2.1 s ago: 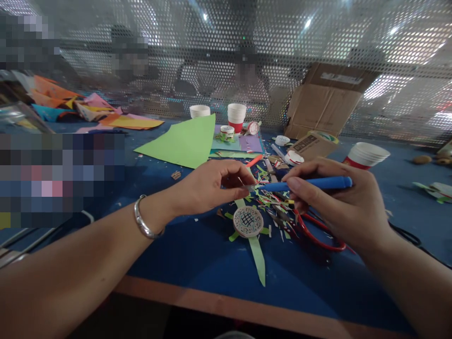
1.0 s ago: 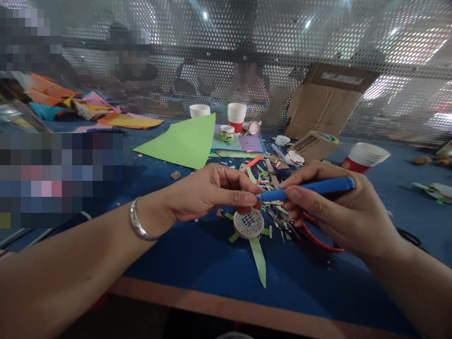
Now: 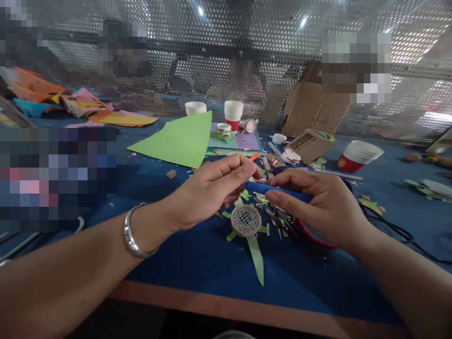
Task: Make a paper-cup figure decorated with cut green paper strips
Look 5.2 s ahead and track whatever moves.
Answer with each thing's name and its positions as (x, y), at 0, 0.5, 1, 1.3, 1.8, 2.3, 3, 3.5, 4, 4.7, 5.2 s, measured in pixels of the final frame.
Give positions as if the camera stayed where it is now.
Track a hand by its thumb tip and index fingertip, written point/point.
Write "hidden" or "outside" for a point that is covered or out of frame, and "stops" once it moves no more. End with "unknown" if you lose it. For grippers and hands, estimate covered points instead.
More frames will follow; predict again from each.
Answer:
blue marker: (279, 192) (272, 203) (273, 205) (269, 201) (269, 177) (278, 182) (272, 190) hidden hidden hidden hidden
paper-cup turtle with blue grid shell: (246, 220) (246, 220) (246, 220) (246, 220) (246, 220) (246, 220) (246, 221) (250, 192) (254, 186) (255, 187) (252, 178)
left hand: (260, 164)/(258, 180) (256, 162)/(256, 187) (258, 162)/(255, 187) (259, 160)/(253, 184) (246, 166)/(244, 171) (229, 160)/(227, 161) (241, 241)/(250, 205) (244, 205)/(257, 177) (243, 195)/(262, 160) (251, 194)/(248, 149) (253, 182)/(241, 159)
right hand: (265, 193)/(264, 192) (260, 203)/(260, 203) (260, 205)/(260, 206) (258, 204)/(259, 204) (269, 180)/(272, 184) (274, 181)/(280, 187) (279, 182)/(282, 185) (270, 187)/(267, 192) (265, 191)/(265, 191) (267, 191)/(264, 187) (269, 183)/(266, 173)

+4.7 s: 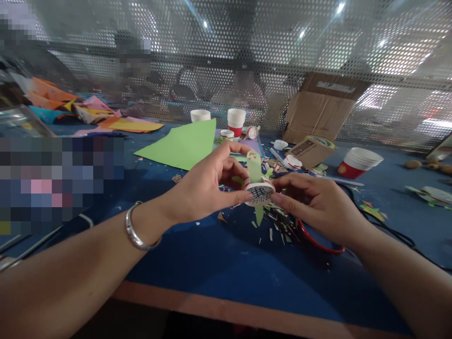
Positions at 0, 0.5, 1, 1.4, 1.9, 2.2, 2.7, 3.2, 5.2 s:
paper-cup turtle with blue grid shell: (259, 192) (256, 183) (254, 177) (257, 172) (256, 175) (259, 185) (261, 186) (255, 173) hidden
left hand: (256, 199)/(252, 156) (258, 187)/(245, 164) (258, 180)/(247, 167) (260, 182)/(254, 164) (264, 187)/(261, 171) (272, 198)/(264, 184) (263, 182)/(243, 171) (258, 181)/(236, 157) (256, 192)/(248, 172)
right hand: (270, 196)/(267, 192) (273, 188)/(269, 178) (272, 187)/(270, 178) (271, 183)/(271, 182) (267, 191)/(272, 167) (265, 196)/(265, 174) (267, 198)/(264, 175) (274, 184)/(277, 166) unknown

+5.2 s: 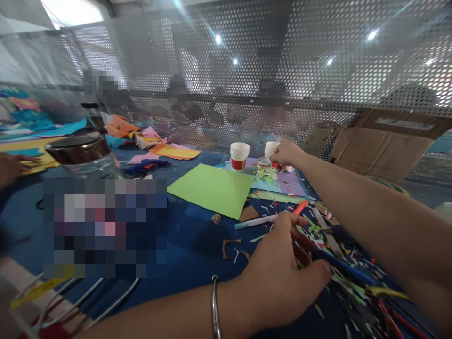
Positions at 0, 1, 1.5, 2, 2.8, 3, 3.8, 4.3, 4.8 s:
paper-cup turtle with red-lined shell: hidden (293, 165) (291, 167) (312, 190) (375, 321) outside outside (373, 327) (371, 313)
left hand: (337, 270)/(312, 230) (326, 269)/(322, 239) (322, 267)/(320, 239) (317, 235)/(293, 210) (359, 279)/(342, 270) (367, 298)/(352, 288) (378, 301)/(350, 288) (360, 303)/(337, 266) (354, 289)/(339, 270)

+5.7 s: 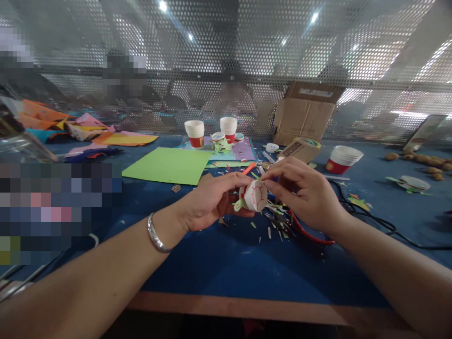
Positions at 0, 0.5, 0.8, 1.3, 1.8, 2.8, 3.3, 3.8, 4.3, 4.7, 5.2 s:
paper-cup turtle with red-lined shell: (256, 196) (252, 192) (249, 191) (247, 192) (244, 190) (243, 182) (244, 182) (244, 180) (244, 184) (243, 183) (242, 189)
left hand: (253, 180)/(256, 183) (247, 174)/(256, 184) (253, 189)/(257, 183) (255, 195)/(255, 184) (257, 191)/(254, 185) (255, 185)/(245, 177) (257, 186)/(252, 180) (255, 185)/(252, 179) (255, 190)/(246, 178) (253, 187)/(244, 174) (250, 195)/(243, 179)
right hand: (266, 182)/(262, 183) (261, 187)/(256, 182) (265, 182)/(260, 179) (266, 182)/(263, 180) (268, 182)/(267, 178) (266, 188)/(267, 193) (267, 188)/(267, 193) (266, 188)/(267, 193) (269, 181)/(269, 184) (273, 180)/(266, 177) (290, 162)/(287, 160)

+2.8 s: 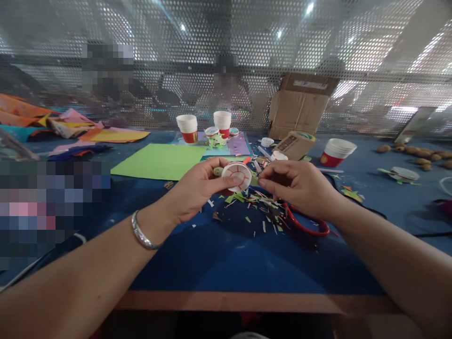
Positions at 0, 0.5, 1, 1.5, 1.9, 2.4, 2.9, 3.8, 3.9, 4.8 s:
paper-cup turtle with red-lined shell: (237, 177) (238, 177) (237, 175) (237, 179) (236, 178) (236, 185) (239, 224) (238, 219) stops
left hand: (247, 179)/(238, 172) (250, 181)/(245, 175) (247, 180)/(245, 174) (248, 185)/(239, 173) (246, 181)/(238, 168) (243, 190)/(236, 174) (248, 225)/(245, 210) (242, 229)/(244, 207) (241, 231)/(244, 207) (238, 216)/(239, 200)
right hand: (260, 182)/(261, 188) (260, 182)/(261, 188) (259, 183)/(261, 187) (262, 175)/(262, 179) (266, 174)/(259, 172) (283, 155)/(281, 153) (281, 166)/(280, 166) (286, 173)/(281, 174) (285, 174)/(281, 175) (279, 177)/(277, 179)

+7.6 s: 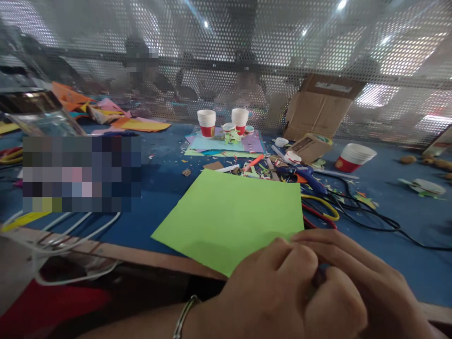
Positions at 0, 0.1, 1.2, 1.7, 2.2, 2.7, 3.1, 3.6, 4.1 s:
large green paper sheet: (237, 218) (238, 222) (253, 222) stops
left hand: (325, 290)/(337, 285) (319, 291)/(330, 286) (253, 266)/(264, 259) (247, 257)/(246, 267) (221, 245)/(212, 255) (220, 245)/(210, 254) (218, 246)/(216, 244) (224, 255)/(264, 262) (208, 253)/(246, 259)
right hand: (315, 271)/(298, 259) (321, 260)/(305, 253) (333, 279)/(315, 271) (321, 277)/(311, 276) (315, 266)/(316, 273) (315, 266)/(321, 277) (313, 262)/(323, 278) stops

